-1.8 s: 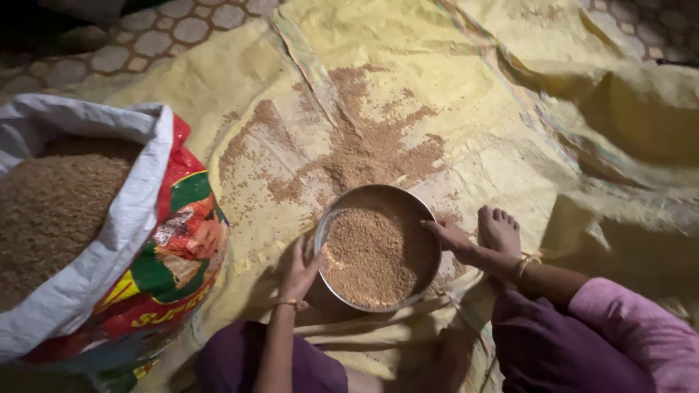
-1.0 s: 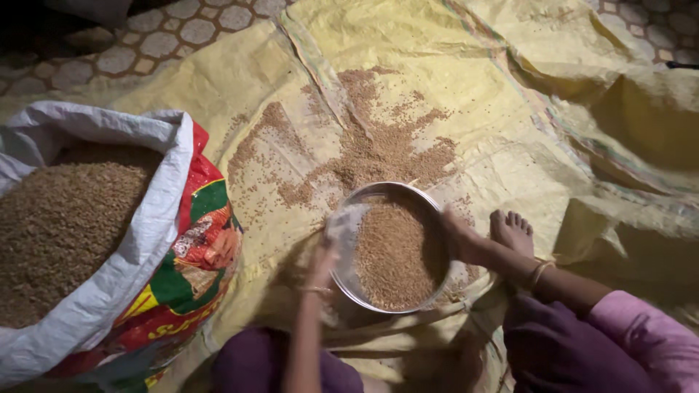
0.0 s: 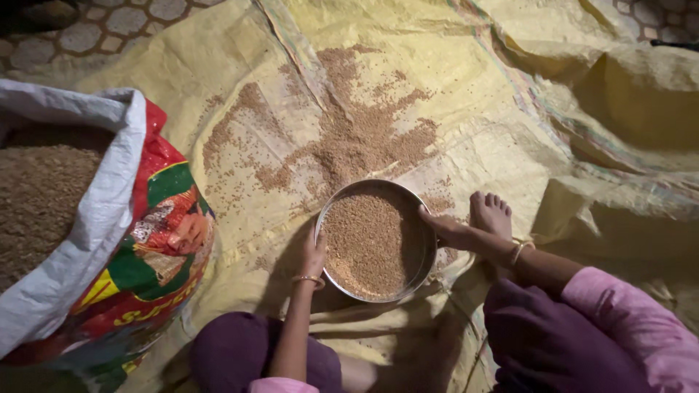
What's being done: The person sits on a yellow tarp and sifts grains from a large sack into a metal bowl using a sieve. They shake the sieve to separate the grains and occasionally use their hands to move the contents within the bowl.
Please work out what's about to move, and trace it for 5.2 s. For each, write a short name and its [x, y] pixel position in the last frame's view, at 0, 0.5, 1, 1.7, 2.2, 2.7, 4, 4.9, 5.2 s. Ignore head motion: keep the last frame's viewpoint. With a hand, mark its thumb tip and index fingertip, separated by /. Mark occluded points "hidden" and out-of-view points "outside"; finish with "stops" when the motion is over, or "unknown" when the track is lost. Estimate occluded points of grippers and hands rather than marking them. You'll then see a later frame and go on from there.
left hand: [321, 233]/[315, 221] [333, 239]/[330, 227] [334, 251]/[336, 250] [369, 239]/[369, 239] [361, 245]/[352, 247] [350, 272]/[352, 276] [393, 223]/[370, 197] [345, 219]/[345, 207] [359, 230]/[354, 215]

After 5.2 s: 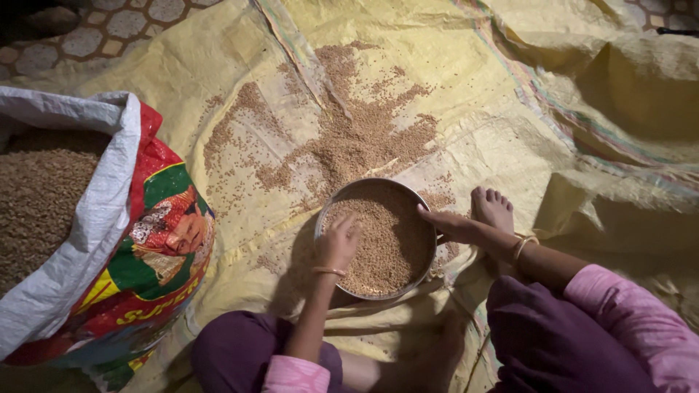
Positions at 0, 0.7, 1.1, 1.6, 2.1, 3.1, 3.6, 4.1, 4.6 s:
left hand: [359, 228]/[355, 214] [350, 229]/[346, 213] [359, 244]/[365, 242] [347, 232]/[349, 223] [375, 251]/[372, 256] [370, 275]/[362, 273] [396, 264]/[406, 250] [373, 256]/[362, 233] [408, 271]/[400, 236]

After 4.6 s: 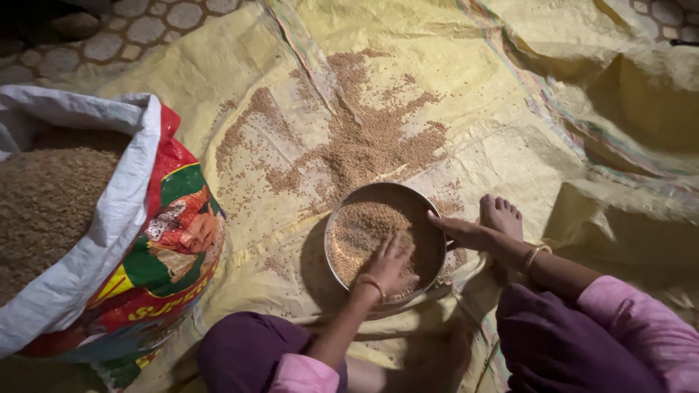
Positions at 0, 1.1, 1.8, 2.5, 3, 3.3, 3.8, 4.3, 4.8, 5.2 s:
round metal sieve: [386, 243] [383, 244] [393, 227] [377, 220] [392, 229] [370, 224] [379, 230] [376, 229] [417, 146] [186, 1]
left hand: [416, 275]/[409, 240] [430, 263]/[421, 229] [349, 243]/[333, 224] [334, 230]/[330, 218] [349, 240]/[330, 220] [318, 232]/[306, 210] [323, 230]/[317, 213] [319, 225]/[324, 229] [314, 212]/[334, 205] [325, 201]/[347, 198]
right hand: [432, 215]/[424, 232] [432, 214]/[423, 232] [444, 209]/[435, 222] [421, 201]/[409, 218] [424, 204]/[410, 221] [429, 202]/[412, 220] [443, 199]/[422, 220] [436, 241]/[446, 226] [451, 200]/[454, 183] outside

